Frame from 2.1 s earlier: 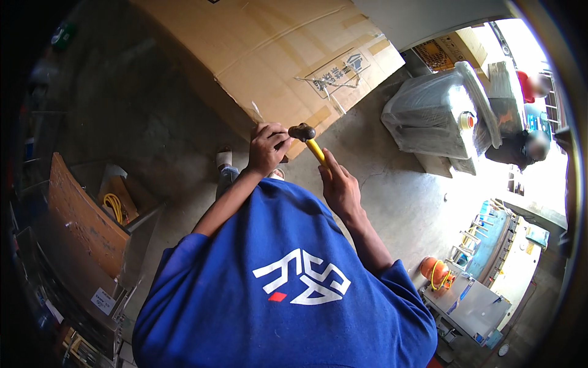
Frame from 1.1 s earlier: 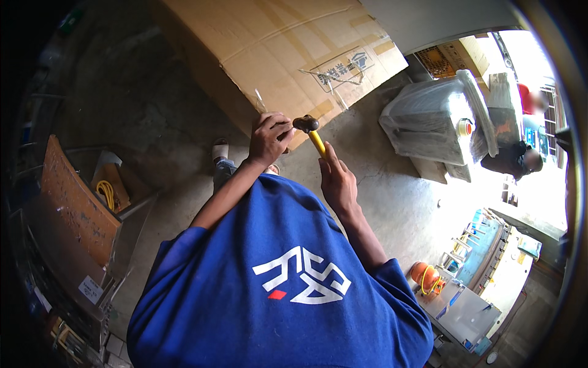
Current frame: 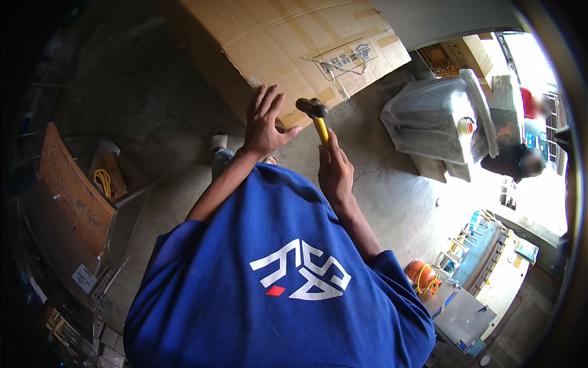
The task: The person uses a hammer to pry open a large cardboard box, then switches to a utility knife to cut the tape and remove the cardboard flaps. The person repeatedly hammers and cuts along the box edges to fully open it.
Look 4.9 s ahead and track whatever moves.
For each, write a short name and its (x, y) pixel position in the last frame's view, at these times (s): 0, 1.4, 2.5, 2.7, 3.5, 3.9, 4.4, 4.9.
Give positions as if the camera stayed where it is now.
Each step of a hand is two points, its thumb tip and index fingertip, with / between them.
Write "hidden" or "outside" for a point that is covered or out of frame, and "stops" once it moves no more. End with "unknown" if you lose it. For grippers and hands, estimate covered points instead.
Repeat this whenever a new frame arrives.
yellow-handled ball-peen hammer: (320, 126) (315, 122) (348, 148) (345, 148) (342, 144) (349, 151) (358, 164) (355, 153)
left hand: (297, 129)/(282, 96) (300, 130)/(285, 93) (291, 134)/(296, 103) (296, 136)/(291, 103) (296, 131)/(294, 107) (300, 117)/(310, 91) (311, 112)/(310, 92) (295, 149)/(293, 125)
right hand: (321, 150)/(328, 130) (321, 147)/(327, 126) (344, 167)/(354, 151) (341, 166)/(351, 152) (337, 161)/(346, 149) (343, 168)/(351, 157) (351, 179)/(357, 171) (347, 165)/(345, 158)

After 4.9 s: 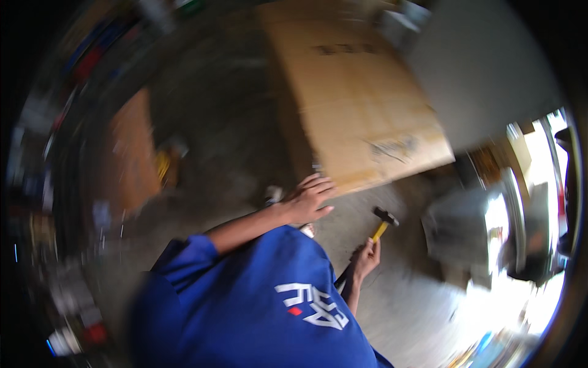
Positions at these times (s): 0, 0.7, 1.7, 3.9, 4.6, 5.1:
yellow-handled ball-peen hammer: (379, 231) (354, 261) (319, 233) (367, 247) (361, 227) (379, 245)
left hand: (330, 209)/(334, 190) (160, 209)/(159, 210) (146, 199)/(145, 201) (324, 179)/(323, 177) (316, 165)/(316, 163) (313, 153)/(311, 151)
right hand: (370, 239)/(370, 233) (353, 257)/(351, 260) (321, 237)/(320, 242) (358, 254)/(358, 251) (353, 234)/(355, 231) (371, 247)/(373, 242)

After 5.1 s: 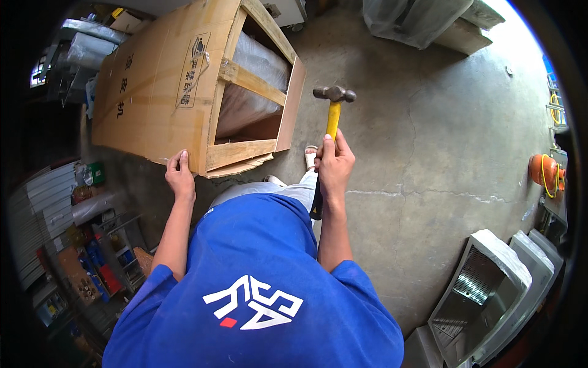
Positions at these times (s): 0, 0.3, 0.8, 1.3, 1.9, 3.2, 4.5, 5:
yellow-handled ball-peen hammer: (334, 120) (315, 113) (251, 131) (266, 140) (230, 159) (260, 153) (211, 156) (217, 161)
small metal nail: hidden hidden hidden (197, 153) (171, 163) (190, 171) (208, 155) hidden
left hand: (184, 153)/(186, 153) (186, 155)/(187, 155) (202, 152)/(200, 152) (200, 153)/(199, 154) (169, 166)/(170, 162) (188, 170)/(188, 169) (214, 157)/(205, 154) (215, 160)/(199, 161)
right hand: (326, 135)/(325, 125) (311, 132)/(309, 120) (257, 150)/(259, 139) (268, 146)/(260, 149) (235, 167)/(224, 171) (262, 165)/(251, 162) (227, 172)/(215, 155) (232, 173)/(219, 156)

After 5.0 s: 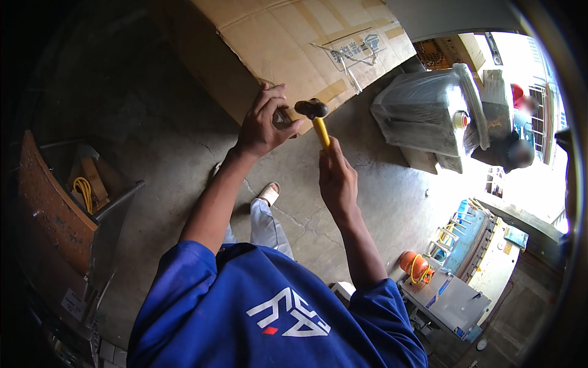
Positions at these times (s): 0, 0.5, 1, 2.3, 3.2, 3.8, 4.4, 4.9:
yellow-handled ball-peen hammer: (321, 130) (337, 124) (322, 129) (351, 132) (357, 186) (341, 204) (344, 202) (339, 191)
left hand: (298, 120)/(287, 105) (301, 123)/(280, 111) (305, 127)/(281, 113) (309, 128)/(288, 118) (304, 132)/(303, 107) (300, 125)/(291, 109) (302, 124)/(281, 98) (292, 128)/(290, 100)
right hand: (326, 152)/(335, 132) (334, 152)/(347, 130) (326, 156)/(337, 134) (333, 155)/(343, 133) (348, 201)/(352, 191) (335, 217)/(336, 209) (339, 217)/(339, 210) (336, 207)/(335, 200)

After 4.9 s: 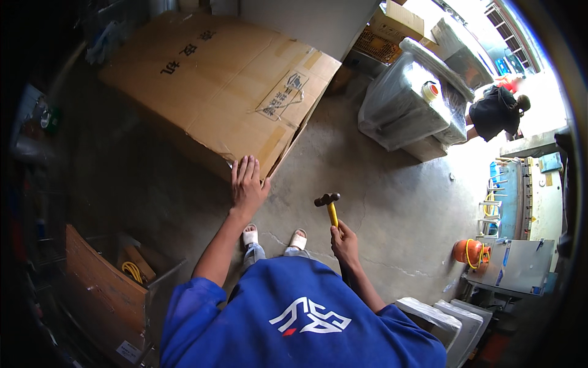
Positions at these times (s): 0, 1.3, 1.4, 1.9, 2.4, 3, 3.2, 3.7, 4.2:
yellow-handled ball-peen hammer: (332, 213) (377, 229) (376, 226) (337, 216) (252, 212) (127, 239) (102, 254) (91, 260) (80, 261)
left hand: (267, 180)/(255, 160) (272, 136)/(273, 115) (275, 134)/(270, 113) (253, 221)/(235, 203) (208, 269)/(199, 268) (159, 292)/(162, 292) (141, 275)/(144, 276) (90, 225)/(95, 226) (65, 214)/(73, 217)
right hand: (332, 228)/(333, 223) (372, 239)/(371, 236) (371, 236)/(370, 233) (338, 224)/(338, 223) (260, 218)/(263, 214) (138, 234)/(137, 230) (111, 245)/(109, 246) (94, 255)/(95, 261) (66, 233)/(69, 235)

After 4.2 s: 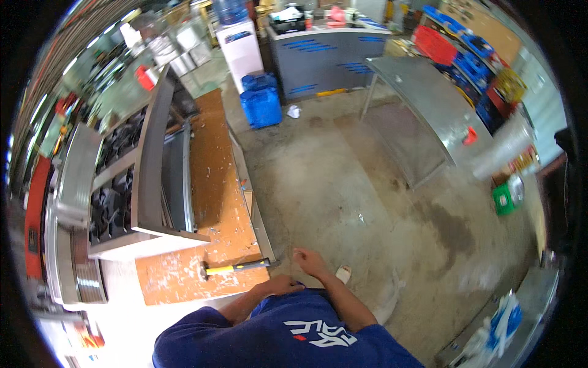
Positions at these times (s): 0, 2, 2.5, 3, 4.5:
left hand: (304, 287)/(295, 286) (334, 15)/(334, 15) outside outside (282, 46)/(275, 50)

